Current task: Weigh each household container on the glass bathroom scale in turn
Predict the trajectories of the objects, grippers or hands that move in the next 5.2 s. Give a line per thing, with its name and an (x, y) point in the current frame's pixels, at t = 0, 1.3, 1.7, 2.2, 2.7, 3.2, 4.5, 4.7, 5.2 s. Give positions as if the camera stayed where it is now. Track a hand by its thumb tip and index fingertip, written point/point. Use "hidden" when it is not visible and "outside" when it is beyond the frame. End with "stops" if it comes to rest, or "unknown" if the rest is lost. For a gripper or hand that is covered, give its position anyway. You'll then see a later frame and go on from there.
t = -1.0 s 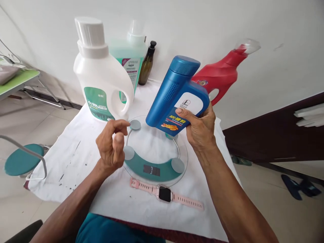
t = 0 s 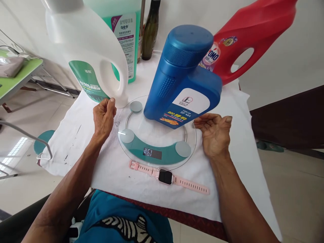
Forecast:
blue plastic bottle: (181, 84) (181, 84) (177, 90) (192, 82) (231, 67) (225, 65) (202, 25) stops
translucent jug of green liquid: (123, 37) (123, 37) (123, 37) (123, 37) (123, 37) (123, 37) (127, 22) (131, 29) (179, 21)
right hand: (234, 112)/(203, 116) (223, 111)/(201, 118) (181, 115)/(200, 87) (193, 91)/(211, 81) (227, 72)/(248, 72) (224, 71)/(254, 70) (111, 33)/(116, 27) (117, 33)/(126, 25) (159, 21)/(181, 9)

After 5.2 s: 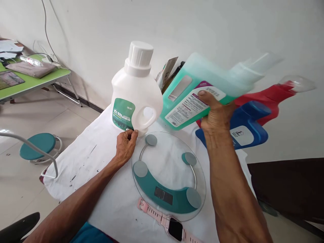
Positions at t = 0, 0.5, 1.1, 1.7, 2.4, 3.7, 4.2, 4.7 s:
translucent jug of green liquid: (205, 91) (236, 133) (234, 149) (228, 140) (228, 140) (227, 106) hidden hidden
left hand: (136, 130)/(129, 142) (135, 131)/(129, 142) (136, 131)/(130, 142) (137, 132)/(131, 143) (138, 131)/(132, 142) (233, 106)/(212, 115) unknown
right hand: (197, 92)/(212, 89) (243, 151)/(279, 140) (244, 181)/(277, 144) (236, 176)/(228, 194) (236, 174)/(224, 191) (241, 176)/(222, 189) (236, 173)/(222, 190) (236, 173)/(223, 190)

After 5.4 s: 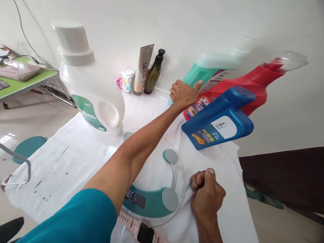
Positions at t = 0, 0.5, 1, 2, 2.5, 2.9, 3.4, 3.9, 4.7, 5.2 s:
translucent jug of green liquid: (208, 76) (198, 77) stops
white detergent jug: (91, 88) (91, 88) (89, 90) (105, 95) (118, 99) (170, 136) (187, 140) (189, 136) stops
left hand: (199, 80)/(181, 83) (200, 113)/(188, 109) (127, 101)/(120, 113) unknown
right hand: (210, 167)/(199, 185) (205, 167)/(197, 184) (206, 167)/(197, 184) (206, 167)/(195, 184) (206, 167)/(195, 184) (207, 167)/(195, 184) (206, 167)/(196, 185) (205, 167)/(196, 185) stops

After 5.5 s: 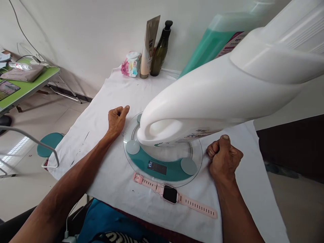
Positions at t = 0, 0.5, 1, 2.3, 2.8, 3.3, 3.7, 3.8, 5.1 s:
white detergent jug: (215, 96) (215, 96) (199, 75) hidden (216, 48) stops
beige Rejoice tube: (149, 47) (149, 47) (149, 47) (149, 47) (150, 45) (161, 65) (179, 96) (180, 98) (191, 107)
left hand: (129, 105)/(118, 119) (147, 104)/(151, 105) (188, 77)/(156, 98) unknown
right hand: (222, 132)/(217, 153) (226, 132)/(217, 153) (229, 132)/(218, 153) (225, 131)/(219, 152) (227, 132)/(219, 152) (226, 132)/(218, 152) (226, 132)/(216, 151) (226, 132)/(216, 151) (222, 132)/(215, 151)

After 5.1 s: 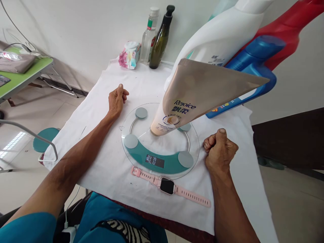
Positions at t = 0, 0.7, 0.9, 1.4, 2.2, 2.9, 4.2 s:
beige Rejoice tube: (190, 100) (190, 100) (190, 100) (190, 100) (190, 100) (186, 102) (237, 63)
left hand: (121, 79)/(126, 97) (127, 89)/(129, 98) (127, 89)/(129, 98) (127, 90)/(129, 98) (128, 90)/(128, 99) (193, 100)/(183, 105) (200, 37)/(194, 43)

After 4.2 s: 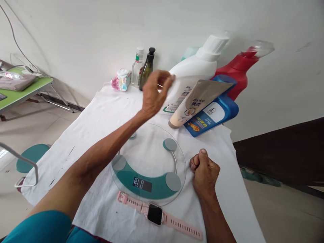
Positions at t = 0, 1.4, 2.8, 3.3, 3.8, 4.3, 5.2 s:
dark olive pump bottle: (147, 69) (146, 74) (160, 132) (160, 132) (160, 132) (160, 132) (174, 118)
left hand: (172, 76)/(169, 79) (149, 88)/(140, 80) outside (52, 3)/(79, 32) (53, 56)/(77, 61) (171, 148)/(163, 118) (176, 141)/(168, 129)
right hand: (202, 147)/(197, 166) (202, 147)/(197, 166) (199, 147)/(196, 166) (197, 147)/(196, 165) (199, 147)/(195, 166) (202, 148)/(196, 166) (210, 149)/(198, 165)

